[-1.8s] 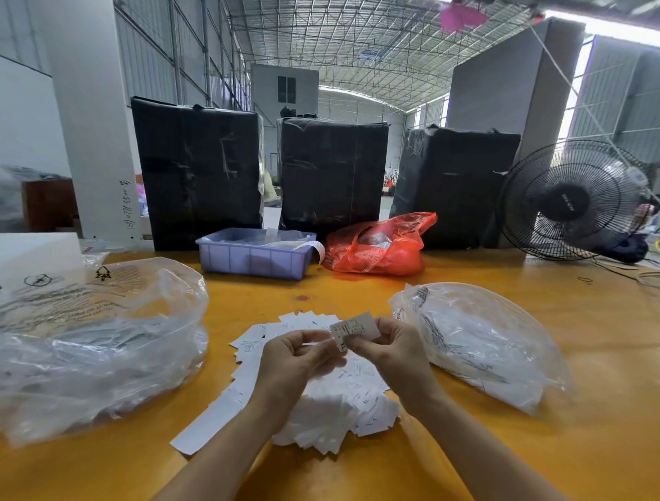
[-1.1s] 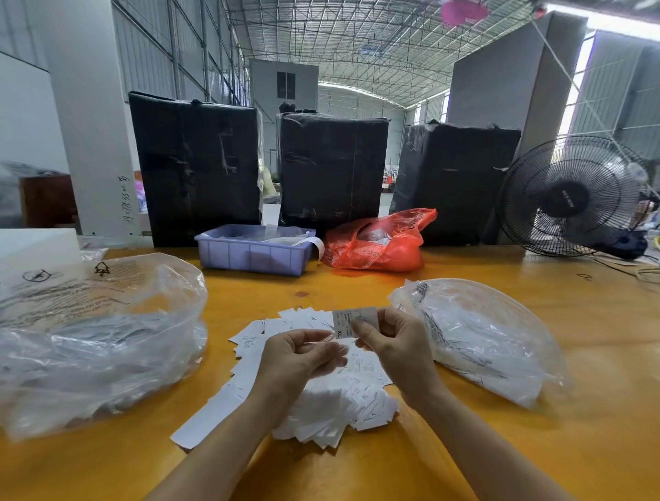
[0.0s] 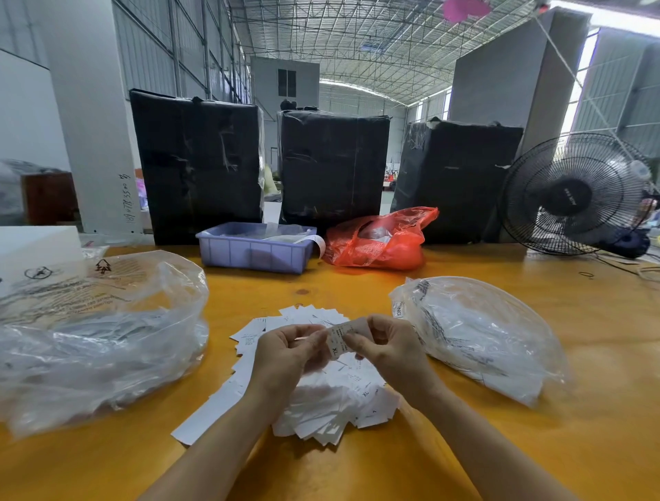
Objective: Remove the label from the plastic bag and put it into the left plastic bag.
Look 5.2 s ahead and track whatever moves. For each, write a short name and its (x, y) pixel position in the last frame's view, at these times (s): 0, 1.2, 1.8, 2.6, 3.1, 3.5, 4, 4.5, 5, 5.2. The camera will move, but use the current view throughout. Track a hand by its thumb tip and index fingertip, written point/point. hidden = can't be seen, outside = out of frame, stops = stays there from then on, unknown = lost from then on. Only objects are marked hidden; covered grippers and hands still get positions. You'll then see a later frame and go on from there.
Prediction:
white printed label: (348, 336) (331, 339) (210, 246) hidden hidden hidden hidden hidden hidden hidden
white printed label: hidden hidden (304, 357) (304, 357) (304, 357) (304, 357) (304, 357) (314, 347) (330, 334) (333, 331)
small clear plastic sleeve: (336, 341) (331, 339) (210, 246) hidden hidden hidden hidden hidden hidden hidden
small clear plastic sleeve: hidden hidden hidden hidden (465, 283) (344, 294) (301, 301) (292, 299) (304, 307) hidden
left hand: (326, 333)/(326, 332) (328, 322)/(330, 336) (195, 249)/(198, 258) (206, 255)/(187, 236) (339, 299)/(330, 283) (354, 295)/(358, 299) (306, 302)/(301, 307) (285, 301)/(281, 299) (299, 305)/(295, 302) (315, 313)/(300, 305)
right hand: (346, 335)/(344, 336) (342, 332)/(346, 322) (428, 290)/(422, 283) (461, 324)/(466, 334) (463, 292)/(472, 285) (334, 302)/(341, 287) (317, 346)/(315, 335) (322, 341)/(317, 352) (339, 332)/(331, 313) (344, 336)/(335, 316)

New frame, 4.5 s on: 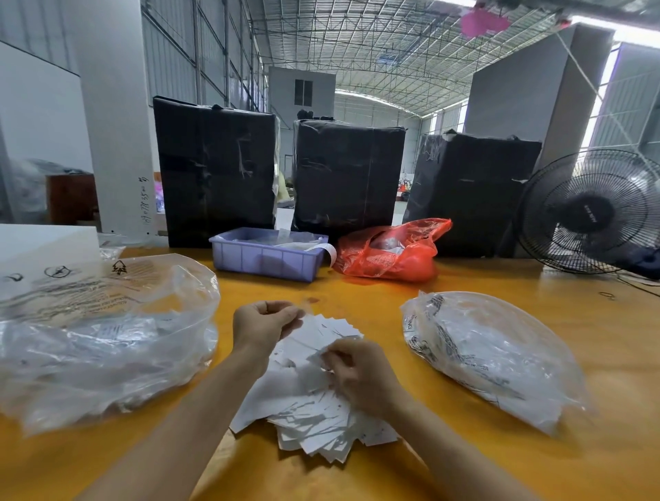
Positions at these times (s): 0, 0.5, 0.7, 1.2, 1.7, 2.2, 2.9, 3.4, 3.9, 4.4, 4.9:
white printed label: (323, 358) (340, 346) (343, 343) (344, 354) (371, 327) (341, 353) (364, 349) (371, 326) (365, 319) stops
small clear plastic sleeve: (302, 308) (314, 317) hidden hidden hidden hidden hidden hidden (348, 340) stops
left hand: (295, 310)/(291, 307) (310, 314)/(306, 311) (325, 324)/(310, 314) (334, 331)/(320, 314) (345, 340)/(326, 321) (330, 319)/(312, 301) (358, 362)/(349, 360) (348, 334)/(342, 339) (349, 336)/(350, 342) (348, 340)/(346, 341) (347, 341)/(348, 342)
right hand: (331, 353)/(326, 364) (349, 344)/(342, 324) (353, 349)/(345, 328) (349, 356)/(346, 350) (364, 322)/(373, 306) (335, 334)/(339, 338) (347, 340)/(353, 344) (371, 310)/(373, 311) (363, 318)/(372, 312) stops

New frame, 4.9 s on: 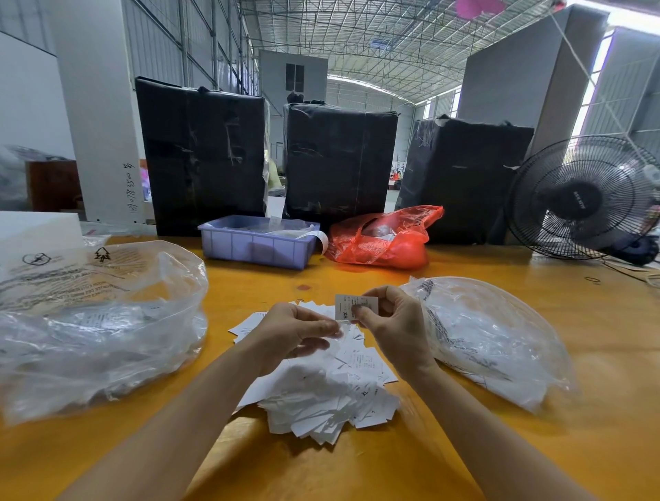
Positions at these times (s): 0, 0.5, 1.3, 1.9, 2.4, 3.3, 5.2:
white printed label: (355, 308) (355, 309) (348, 332) (320, 330) (325, 331) (324, 325) hidden
small clear plastic sleeve: (340, 324) (341, 325) (345, 333) (320, 330) (325, 331) (324, 325) hidden
left hand: (338, 326)/(339, 328) (339, 327)/(338, 327) (342, 334)/(338, 338) (328, 301)/(326, 310) (339, 309)/(333, 320) (325, 309)/(319, 313) (191, 244)/(172, 231)
right hand: (353, 306)/(360, 299) (352, 307)/(360, 300) (335, 344)/(327, 316) (325, 314)/(318, 314) (339, 321)/(340, 319) (339, 324)/(339, 324) (470, 276)/(472, 282)

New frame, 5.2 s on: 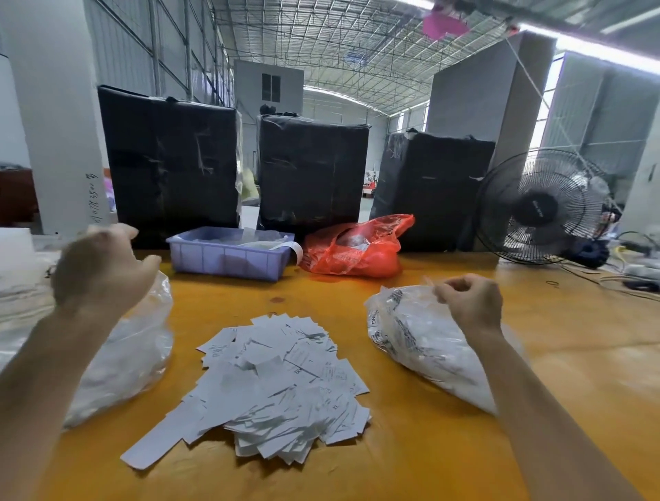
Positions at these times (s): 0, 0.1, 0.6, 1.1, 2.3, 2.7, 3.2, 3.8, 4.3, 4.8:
white printed label: hidden hidden hidden (307, 354) (321, 304) (313, 312) (309, 323) (284, 348) (287, 337) (191, 279)
small clear plastic sleeve: (433, 288) (405, 270) (301, 321) (270, 311) (299, 325) (293, 320) (295, 328) (284, 348) (287, 337) (191, 279)
left hand: (154, 260)/(134, 247) (213, 251)/(199, 232) (316, 311)/(313, 322) (277, 322)/(268, 324) (299, 320)/(301, 324) (290, 312)/(294, 320) (289, 314)/(292, 322) (296, 317)/(296, 325) (294, 302)/(294, 318) (181, 279)/(175, 284)
right hand: (437, 285)/(439, 290) (407, 268)/(412, 268) (309, 311)/(304, 318) (294, 359)/(304, 348) (321, 305)/(325, 301) (313, 313)/(317, 309) (307, 327)/(310, 323) (297, 318)/(288, 328) (304, 327)/(305, 326) (338, 287)/(335, 285)

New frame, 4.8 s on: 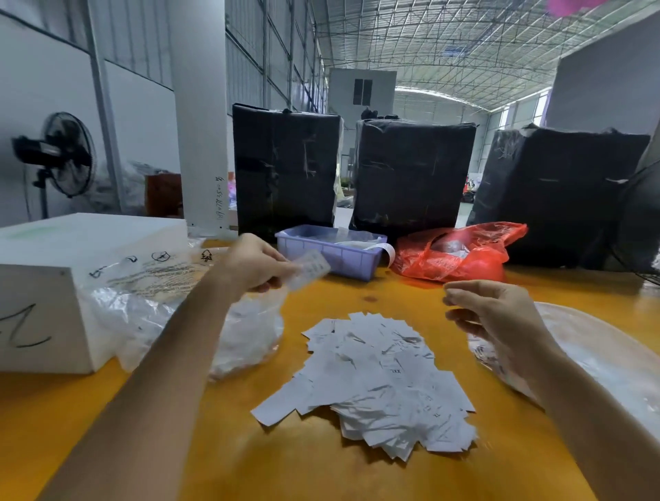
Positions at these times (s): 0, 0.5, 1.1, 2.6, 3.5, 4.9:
small clear plastic sleeve: hidden hidden hidden (384, 331) (372, 325) (390, 324)
left hand: (298, 269)/(294, 273) (216, 288)/(208, 279) (379, 303)/(373, 287) (384, 338)/(383, 332) (374, 318)/(369, 325) (397, 327)/(381, 314)
right hand: (445, 291)/(442, 290) (525, 373)/(550, 379) (534, 363)/(550, 373) (413, 335)/(415, 345) (392, 371)/(413, 362) (419, 333)/(413, 332)

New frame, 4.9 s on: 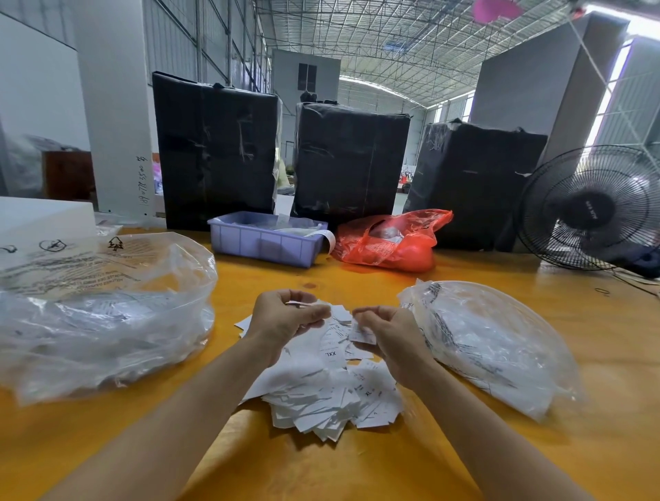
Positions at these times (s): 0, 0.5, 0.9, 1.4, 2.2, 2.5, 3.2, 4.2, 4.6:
white printed label: (363, 331) (358, 339) (341, 356) (369, 300) (358, 309) (356, 313) (357, 311) (348, 327) (330, 339)
small clear plastic sleeve: (326, 309) (321, 301) (318, 295) (345, 323) (345, 323) (342, 318) (341, 317) (341, 332) (330, 339)
left hand: (332, 311)/(317, 300) (336, 351)/(329, 322) (320, 292)/(323, 295) (343, 321)/(342, 322) (346, 326)/(346, 327) (342, 316)/(344, 324) (336, 320)/(337, 324) (340, 320)/(341, 329) (341, 319)/(339, 327)
right hand: (354, 317)/(347, 316) (338, 319)/(340, 326) (320, 335)/(321, 346) (364, 292)/(367, 293) (352, 301)/(359, 303) (348, 305)/(355, 305) (352, 305)/(360, 306) (340, 324)/(343, 320) (340, 323)/(338, 306)

